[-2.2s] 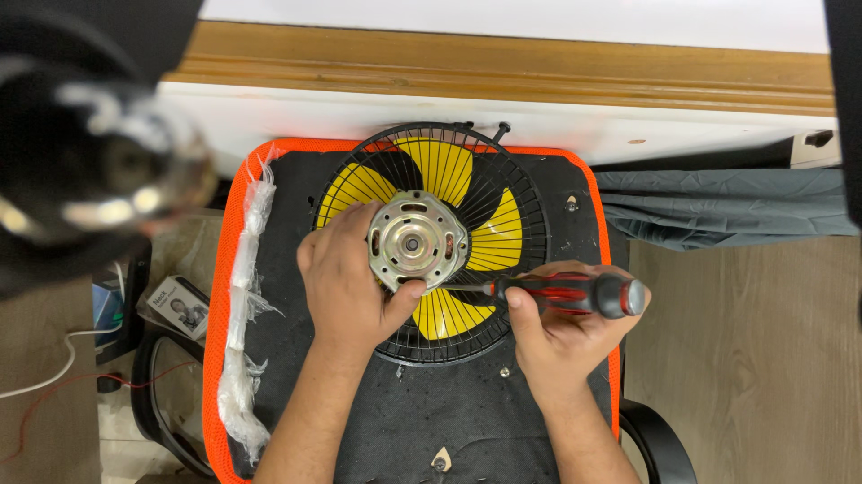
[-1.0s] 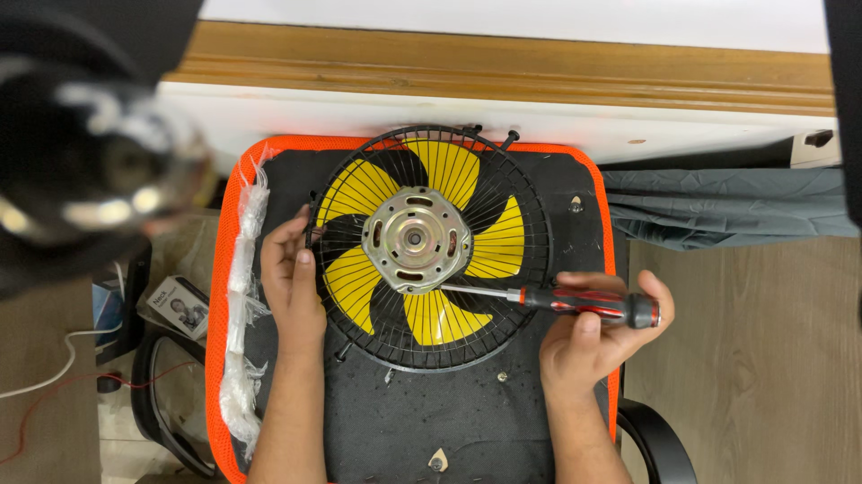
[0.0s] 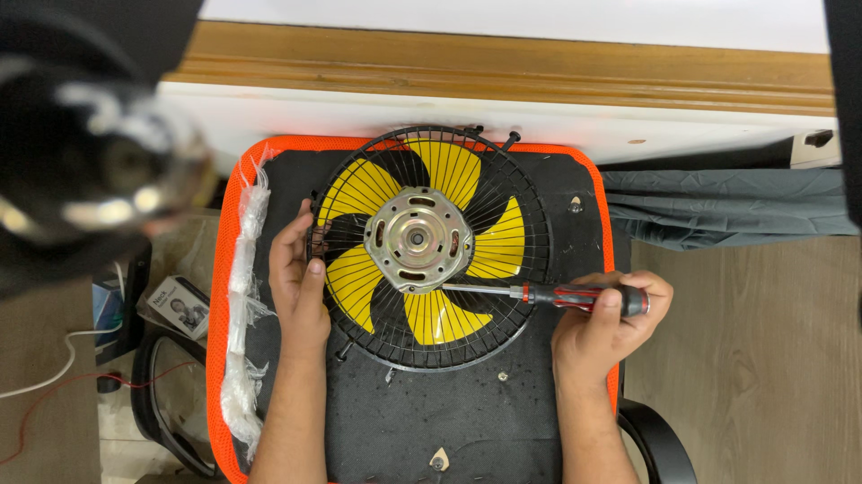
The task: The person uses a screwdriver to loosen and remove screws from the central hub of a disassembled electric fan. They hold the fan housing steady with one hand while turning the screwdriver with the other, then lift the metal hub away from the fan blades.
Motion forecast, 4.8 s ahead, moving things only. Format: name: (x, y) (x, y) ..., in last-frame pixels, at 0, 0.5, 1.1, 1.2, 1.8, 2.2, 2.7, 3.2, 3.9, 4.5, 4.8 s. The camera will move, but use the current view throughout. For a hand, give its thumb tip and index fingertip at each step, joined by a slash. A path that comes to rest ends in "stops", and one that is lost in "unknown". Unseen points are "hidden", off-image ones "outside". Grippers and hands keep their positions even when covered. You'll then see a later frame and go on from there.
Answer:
red and black screwdriver: (554, 294) (553, 292) (552, 296) (553, 296) (549, 293) (597, 299) (579, 301) (581, 294) (571, 296) stops
right hand: (610, 298)/(627, 282) (605, 288)/(634, 277) (594, 297)/(644, 276) (598, 296)/(649, 274) (612, 300)/(616, 271) (683, 306)/(654, 293) (678, 306)/(637, 287) (632, 318)/(653, 284) (606, 314)/(648, 289) (607, 306)/(649, 278) (601, 302)/(648, 286)

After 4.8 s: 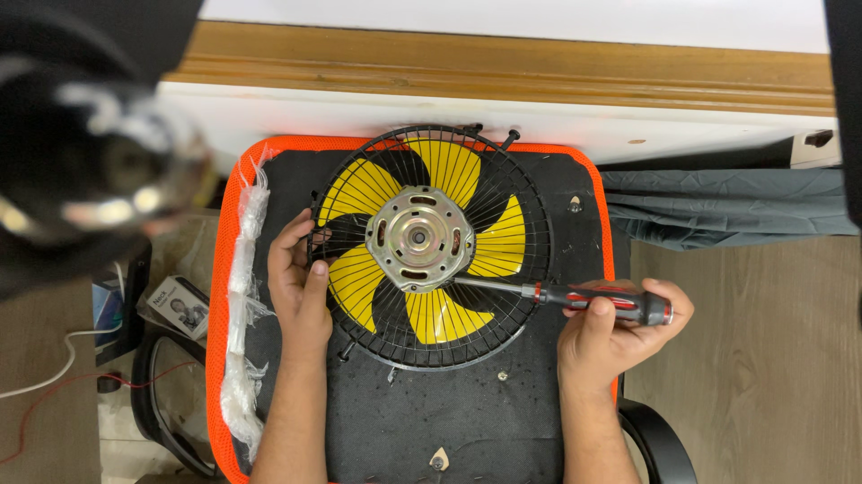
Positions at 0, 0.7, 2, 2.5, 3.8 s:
red and black screwdriver: (567, 296) (555, 318) (527, 279) (591, 329) (520, 308)
right hand: (601, 301)/(648, 285) (557, 330)/(651, 321) (533, 279)/(613, 257) (608, 346)/(719, 331) (499, 315)/(517, 260)

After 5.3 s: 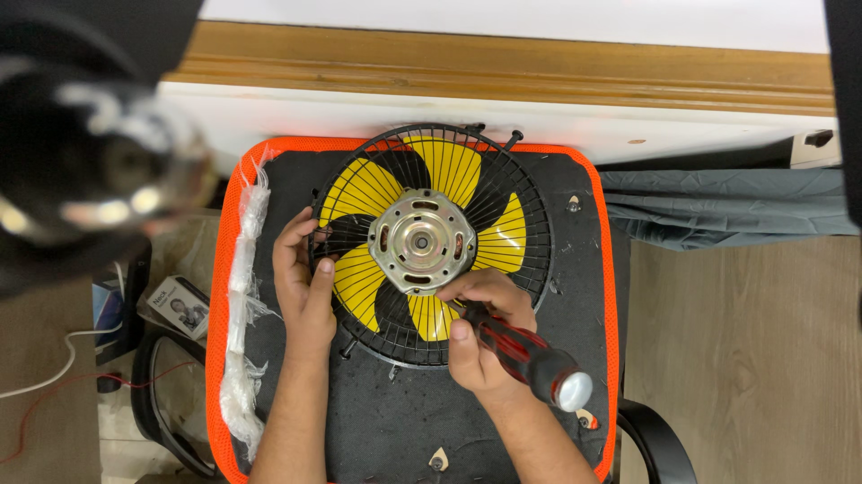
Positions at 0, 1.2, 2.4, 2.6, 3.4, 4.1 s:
red and black screwdriver: (500, 337) (511, 336) (559, 318) (557, 321) (555, 320) (536, 333)
left hand: (331, 260)/(313, 223) (330, 259)/(311, 221) (310, 252)/(309, 238) (311, 252)/(308, 238) (371, 280)/(325, 236) (458, 278)/(397, 214)
right hand: (452, 321)/(471, 290) (455, 314)/(516, 276) (536, 310)/(570, 290) (542, 322)/(572, 290) (602, 355)/(580, 289) (568, 368)/(554, 310)

